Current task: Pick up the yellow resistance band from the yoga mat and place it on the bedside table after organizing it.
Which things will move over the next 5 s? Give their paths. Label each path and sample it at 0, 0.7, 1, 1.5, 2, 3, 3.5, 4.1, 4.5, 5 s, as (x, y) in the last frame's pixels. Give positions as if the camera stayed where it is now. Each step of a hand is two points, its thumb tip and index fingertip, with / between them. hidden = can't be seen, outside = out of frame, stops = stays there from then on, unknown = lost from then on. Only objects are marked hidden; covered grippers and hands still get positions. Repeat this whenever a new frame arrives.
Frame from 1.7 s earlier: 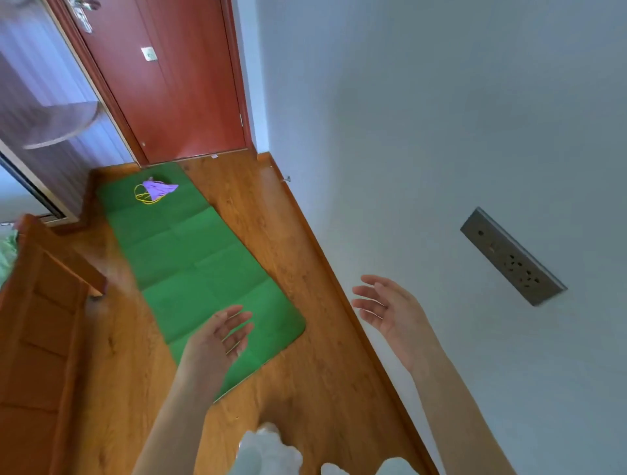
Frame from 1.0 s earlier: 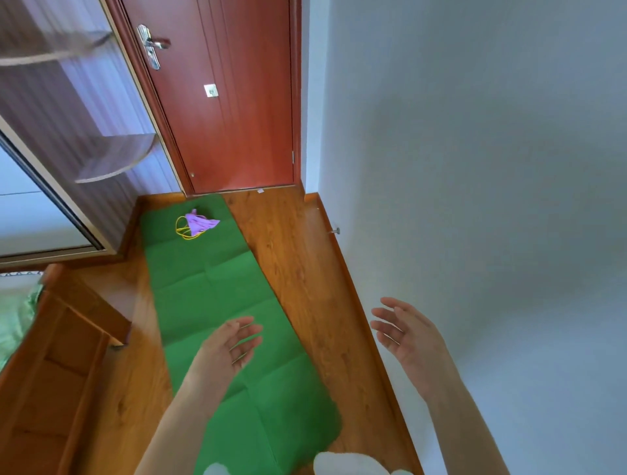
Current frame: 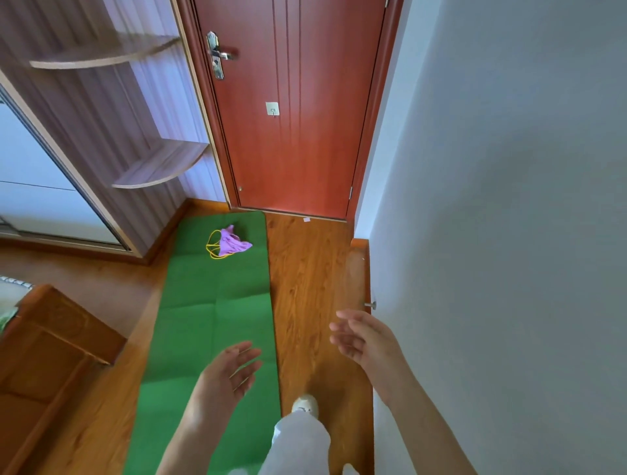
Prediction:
left hand: (235, 352)/(255, 345) (243, 205)/(255, 200) (246, 191)/(253, 187) (247, 153)/(252, 144) (230, 155)/(233, 149) (218, 164)/(220, 160) (226, 202)/(226, 199) (229, 241)/(228, 240) (238, 241)/(224, 242) (237, 243)/(225, 242)
right hand: (346, 322)/(334, 317) (324, 181)/(318, 181) (318, 160)/(313, 159) (307, 121)/(304, 117) (277, 119)/(272, 115) (233, 131)/(228, 129) (239, 184)/(234, 184) (230, 223)/(226, 223) (231, 234)/(219, 237) (228, 232)/(223, 236)

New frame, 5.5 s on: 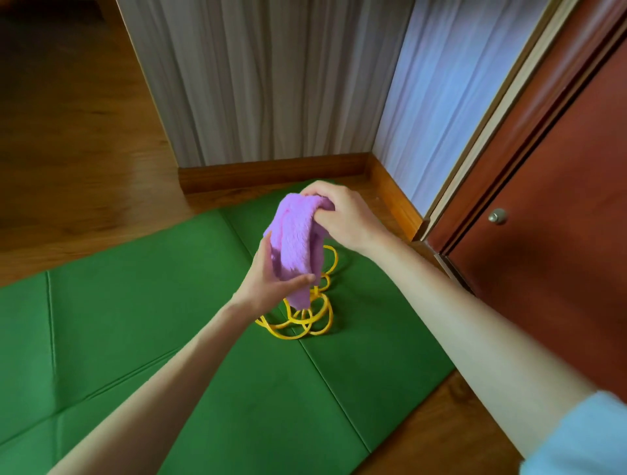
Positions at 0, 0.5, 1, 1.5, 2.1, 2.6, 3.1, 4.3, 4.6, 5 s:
yellow resistance band: (306, 315) (306, 315) (306, 315) (306, 315) (306, 315) (306, 315) (298, 297) (227, 75) (218, 150) (203, 266)
purple towel: (298, 243) (368, 253) (464, 370) (472, 434) (468, 378) stops
left hand: (321, 281)/(288, 237) (356, 269)/(363, 257) (460, 388)/(445, 376) (368, 390)/(373, 385) (279, 330)/(287, 313) (281, 352)/(280, 312) (268, 333)/(274, 316) (248, 32)/(262, 40) (233, 90)/(237, 118) (166, 164)/(155, 193)
right hand: (315, 211)/(297, 204) (365, 194)/(350, 181) (434, 342)/(444, 323) (451, 408)/(487, 386) (365, 310)/(370, 279) (314, 338)/(304, 293) (325, 316)/(322, 310) (258, 10)/(248, 34) (246, 89)/(242, 110) (254, 248)/(257, 261)

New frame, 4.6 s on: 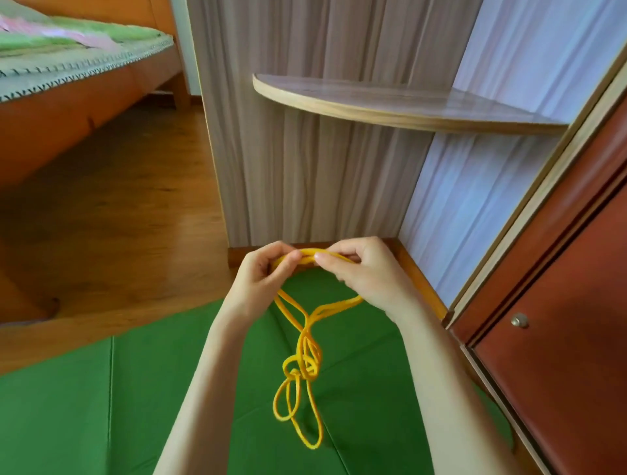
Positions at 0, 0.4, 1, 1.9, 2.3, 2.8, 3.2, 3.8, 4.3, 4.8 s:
yellow resistance band: (307, 328) (276, 374) (289, 368) (308, 384) (294, 385) (290, 381) (297, 381) (297, 395) (313, 387) (312, 363)
left hand: (305, 251)/(304, 265) (247, 291)/(237, 314) (223, 308)/(206, 327) (223, 319)/(225, 321) (224, 321)/(224, 313) (209, 327)/(209, 342) (230, 349)/(217, 369) (232, 368)/(225, 379) (259, 382)/(250, 343) (335, 379)/(337, 381)
right hand: (315, 253)/(310, 265) (300, 350)/(302, 362) (324, 323)/(339, 330) (361, 300)/(368, 312) (359, 346)/(356, 341) (364, 343)/(357, 339) (389, 362)/(388, 355) (361, 376)/(357, 367) (346, 298)/(336, 311) (371, 228)/(362, 249)

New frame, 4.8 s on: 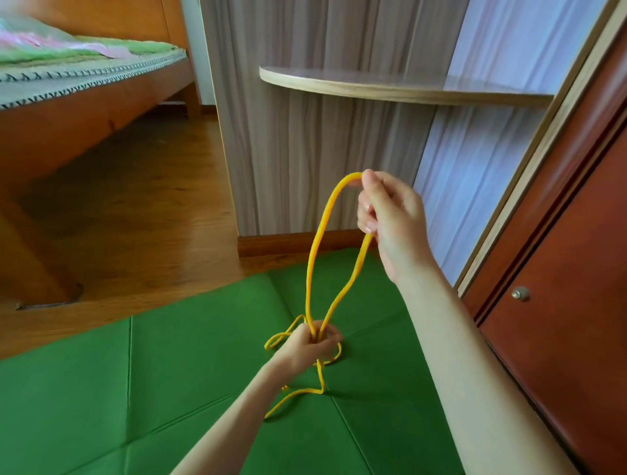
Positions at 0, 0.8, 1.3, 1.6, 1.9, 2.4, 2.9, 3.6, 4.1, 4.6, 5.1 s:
yellow resistance band: (315, 318) (303, 350) (308, 360) (313, 341) (325, 309) (306, 314) (313, 348) (341, 333) (295, 325) (280, 305) (244, 339)
left hand: (338, 338)/(340, 339) (307, 312)/(301, 328) (334, 287)/(329, 296) (334, 307)/(330, 277) (361, 311)/(356, 271) (319, 297)/(313, 307) (326, 323)/(336, 324) (369, 320)/(363, 301) (315, 293)/(306, 294) (250, 253)/(256, 262) (221, 290)/(227, 299)
right hand: (363, 175)/(355, 190) (388, 317)/(393, 295) (312, 308)/(300, 275) (324, 277)/(309, 241) (333, 246)/(316, 207) (376, 281)/(369, 266) (324, 335)/(294, 294) (339, 285)/(328, 269) (320, 277)/(331, 255) (287, 356)/(288, 356) (333, 392)/(350, 394)

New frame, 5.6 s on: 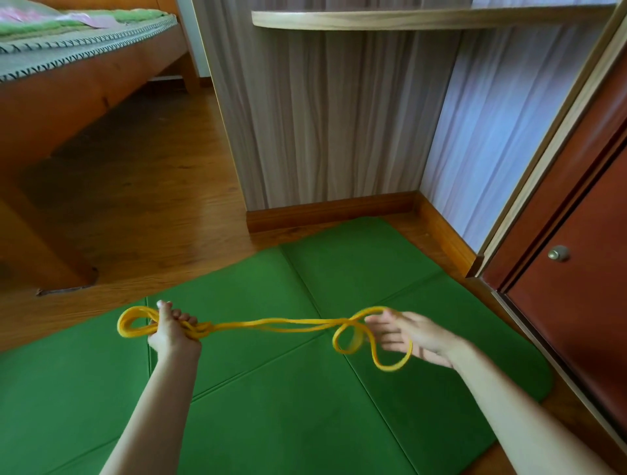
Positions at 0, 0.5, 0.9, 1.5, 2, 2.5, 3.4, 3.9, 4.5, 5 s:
yellow resistance band: (240, 325) (260, 348) (301, 319) (248, 295) (308, 317) (304, 313) (303, 313) (270, 310) (294, 317) (289, 322)
left hand: (166, 296)/(174, 306) (200, 306)/(199, 316) (293, 263)/(291, 279) (216, 240)/(211, 253) (298, 279)/(323, 307) (315, 297)/(324, 296) (323, 299)/(320, 307) (272, 271)/(269, 282) (303, 292)/(313, 307) (312, 301)/(317, 305)
right hand: (381, 314)/(366, 322) (424, 318)/(425, 313) (293, 360)/(286, 324) (341, 338)/(357, 338) (322, 269)/(327, 285) (331, 294)/(327, 290) (326, 265)/(315, 283) (312, 341)/(310, 334) (327, 331)/(298, 314) (319, 335)/(299, 338)

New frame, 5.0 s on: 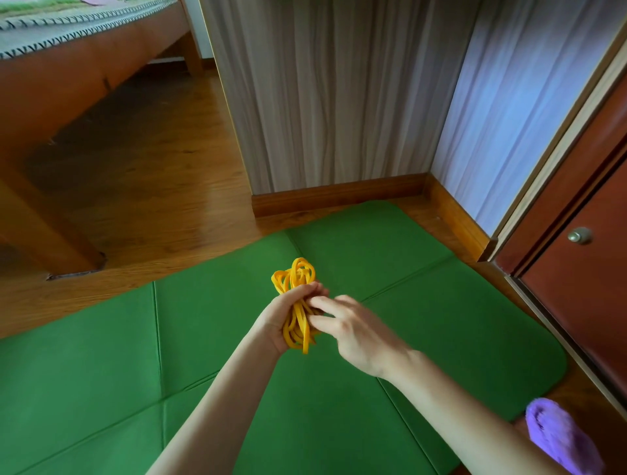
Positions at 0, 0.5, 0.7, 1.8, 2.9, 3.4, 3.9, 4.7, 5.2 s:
yellow resistance band: (297, 306) (275, 297) (267, 297) outside hidden hidden hidden hidden hidden
left hand: (320, 284)/(325, 289) (286, 271)/(291, 272) (280, 272)/(280, 272) outside unknown
right hand: (327, 319)/(307, 321) (373, 268)/(345, 264) (374, 264)/(362, 256) outside unknown

